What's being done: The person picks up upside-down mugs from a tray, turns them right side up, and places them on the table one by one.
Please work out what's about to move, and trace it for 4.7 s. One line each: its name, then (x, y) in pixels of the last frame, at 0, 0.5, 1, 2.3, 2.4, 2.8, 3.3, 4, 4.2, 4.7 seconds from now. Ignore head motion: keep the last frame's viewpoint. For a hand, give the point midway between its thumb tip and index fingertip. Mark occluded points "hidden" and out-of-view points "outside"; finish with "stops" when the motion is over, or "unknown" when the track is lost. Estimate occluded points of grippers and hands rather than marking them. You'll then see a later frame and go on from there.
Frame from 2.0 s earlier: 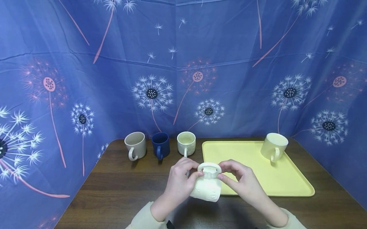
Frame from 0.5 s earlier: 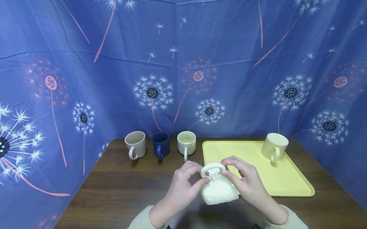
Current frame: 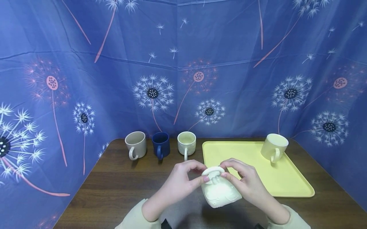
white embossed mug: (221, 190) (220, 195) (219, 199) (218, 193) (217, 190) (212, 184) (206, 180) (194, 177) (191, 177) (190, 176)
left hand: (213, 177) (213, 179) (212, 187) (209, 195) (209, 194) (205, 193) (199, 194) (192, 193) stops
right hand: (224, 174) (220, 180) (217, 185) (221, 178) (224, 174) (234, 163) (249, 154) (267, 145) (271, 144) (281, 143)

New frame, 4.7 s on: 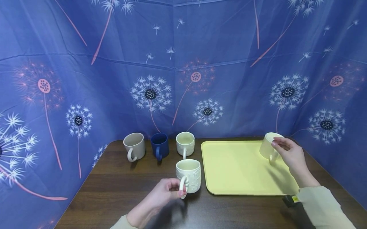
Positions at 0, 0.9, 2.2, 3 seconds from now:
left hand: (189, 195) (190, 194) (194, 205) (195, 208)
right hand: (279, 142) (284, 151) (281, 156) (281, 154)

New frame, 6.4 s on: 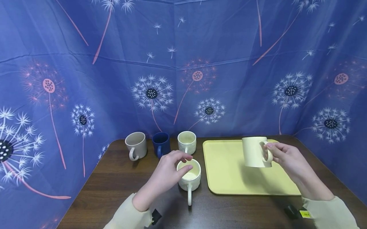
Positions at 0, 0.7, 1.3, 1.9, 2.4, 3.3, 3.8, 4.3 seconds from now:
pale yellow mug: (256, 152) (244, 155) (232, 160) (221, 171) (215, 182) (212, 191) (211, 189) (207, 184)
left hand: (195, 164) (200, 160) (203, 158) (209, 160) (216, 167) (216, 177) (213, 174) (205, 169)
right hand: (270, 148) (260, 150) (250, 156) (237, 166) (227, 173) (222, 180) (219, 175) (224, 175)

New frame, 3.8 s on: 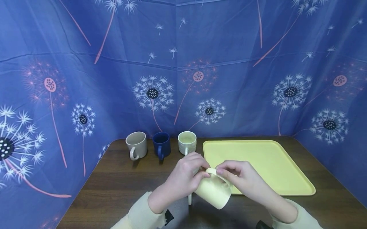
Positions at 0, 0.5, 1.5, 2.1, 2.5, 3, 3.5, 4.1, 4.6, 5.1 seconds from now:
pale yellow mug: (212, 188) (209, 183) (215, 185) (218, 184) (220, 185) (221, 188) (220, 191) stops
left hand: (214, 174) (206, 168) (208, 171) (209, 173) (208, 177) (210, 178) (212, 179) (214, 187) (213, 192) (210, 193)
right hand: (220, 175) (225, 174) (226, 174) (226, 172) (224, 173) (222, 176) (220, 181) (220, 183) (218, 187) (218, 182)

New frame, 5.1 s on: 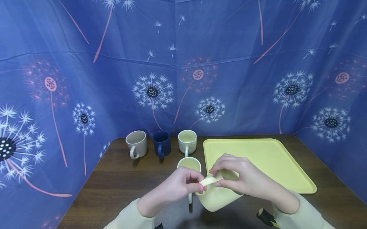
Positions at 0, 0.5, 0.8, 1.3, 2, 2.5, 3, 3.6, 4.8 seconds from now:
pale yellow mug: (219, 191) (212, 182) (205, 174) (188, 162) (167, 157) (161, 162) (158, 163) (160, 166) hidden
left hand: (209, 192) (199, 186) (191, 182) (176, 173) (161, 171) (156, 174) (156, 175) (158, 178) unknown
right hand: (217, 182) (225, 168) (230, 167) (230, 170) (227, 174) (224, 177) stops

